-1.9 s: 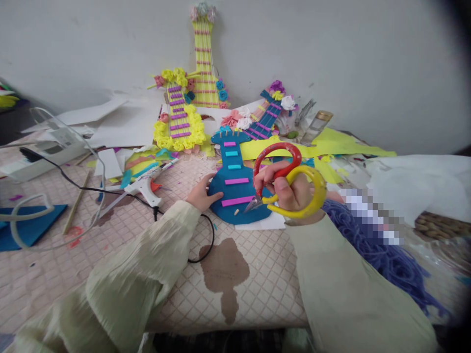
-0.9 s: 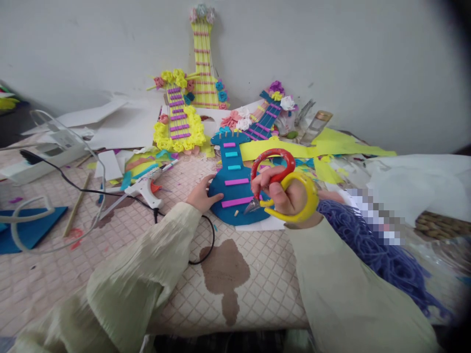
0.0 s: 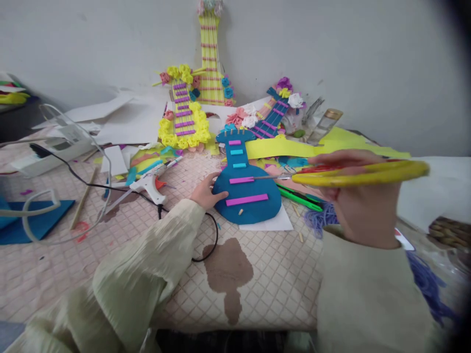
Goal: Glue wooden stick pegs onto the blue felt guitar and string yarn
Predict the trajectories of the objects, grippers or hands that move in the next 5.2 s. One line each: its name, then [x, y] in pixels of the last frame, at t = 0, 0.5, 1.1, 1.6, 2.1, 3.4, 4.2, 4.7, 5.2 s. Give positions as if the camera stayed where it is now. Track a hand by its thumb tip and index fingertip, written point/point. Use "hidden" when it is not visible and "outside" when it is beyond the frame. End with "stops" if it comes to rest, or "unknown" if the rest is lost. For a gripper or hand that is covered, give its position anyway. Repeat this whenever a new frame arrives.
red and yellow scissors: [340, 175] [343, 193] [319, 227] [323, 227] [339, 236] [320, 179] [303, 187] stops
left hand: [227, 194]/[222, 175] [227, 193]/[222, 174] [223, 183]/[214, 172] [298, 222]/[305, 215] [300, 222]/[312, 200] [227, 190]/[225, 178] [231, 196]/[226, 178] stops
right hand: [327, 164]/[325, 161] [337, 198]/[336, 197] [315, 233]/[332, 245] [333, 240]/[320, 239] [414, 277]/[344, 207] [347, 176]/[343, 163] [325, 187]/[312, 176] [327, 189]/[310, 177] [326, 189]/[308, 178]

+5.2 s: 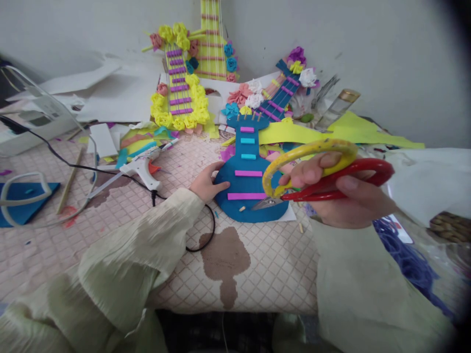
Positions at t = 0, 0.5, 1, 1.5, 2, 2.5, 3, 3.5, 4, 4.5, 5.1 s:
red and yellow scissors: [316, 179] [313, 180] [306, 181] [295, 185] [294, 184] [322, 186] [324, 182] [309, 183] [311, 181] [300, 184] [318, 169]
right hand: [346, 181]/[327, 166] [340, 183]/[322, 168] [332, 184]/[309, 170] [318, 193]/[298, 183] [322, 191]/[300, 183] [364, 196]/[331, 188] [362, 187]/[338, 173] [339, 190]/[318, 179] [341, 189]/[324, 177] [323, 191]/[302, 180] unknown

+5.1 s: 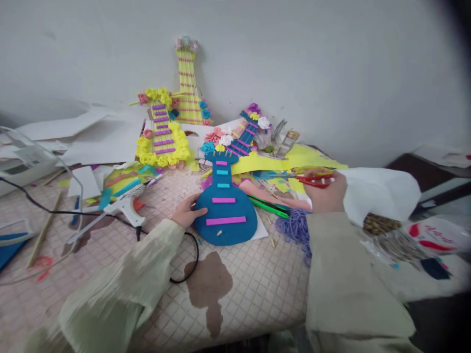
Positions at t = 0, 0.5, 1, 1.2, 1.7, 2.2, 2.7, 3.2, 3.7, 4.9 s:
red and yellow scissors: [279, 192] [289, 185] [281, 189] stops
short wooden stick peg: [272, 241] [272, 241] [272, 241] [272, 241] [270, 236] [236, 211] [230, 228] stops

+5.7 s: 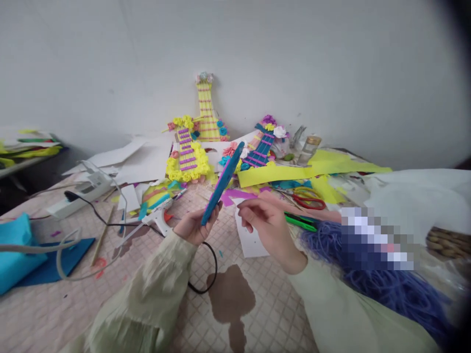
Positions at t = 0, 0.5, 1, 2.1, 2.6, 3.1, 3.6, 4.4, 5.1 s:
blue felt guitar: [223, 182] [222, 183] [228, 182] [221, 180] [222, 181] [220, 179] [220, 176] [219, 176] [206, 169]
short wooden stick peg: [238, 207] [229, 204] [218, 201] hidden hidden hidden hidden hidden [243, 209]
right hand: [241, 211]/[240, 211] [217, 199]/[221, 206] [226, 209]/[226, 212] [248, 220]/[245, 216] [248, 220]/[246, 217] [250, 222]/[247, 217] [249, 224]/[249, 220] [250, 223]/[249, 218] [256, 220]/[248, 215]

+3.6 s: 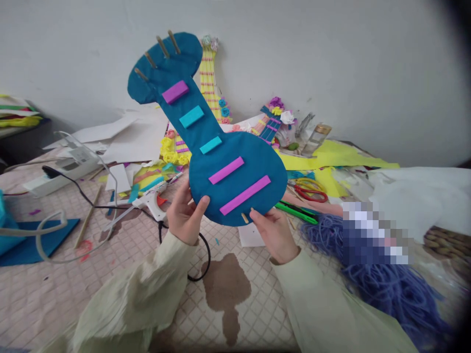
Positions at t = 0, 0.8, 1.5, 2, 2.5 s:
blue felt guitar: [222, 159] [221, 159] [205, 149] [115, 153] [9, 167]
short wooden stick peg: hidden hidden [246, 197] [172, 197] [82, 203]
left hand: [208, 199]/[193, 176] [207, 198]/[191, 174] [193, 191]/[177, 171] [85, 203]/[79, 180] outside
right hand: [251, 214]/[250, 209] [252, 212]/[250, 207] [259, 209]/[250, 204] [192, 208]/[198, 218] unknown

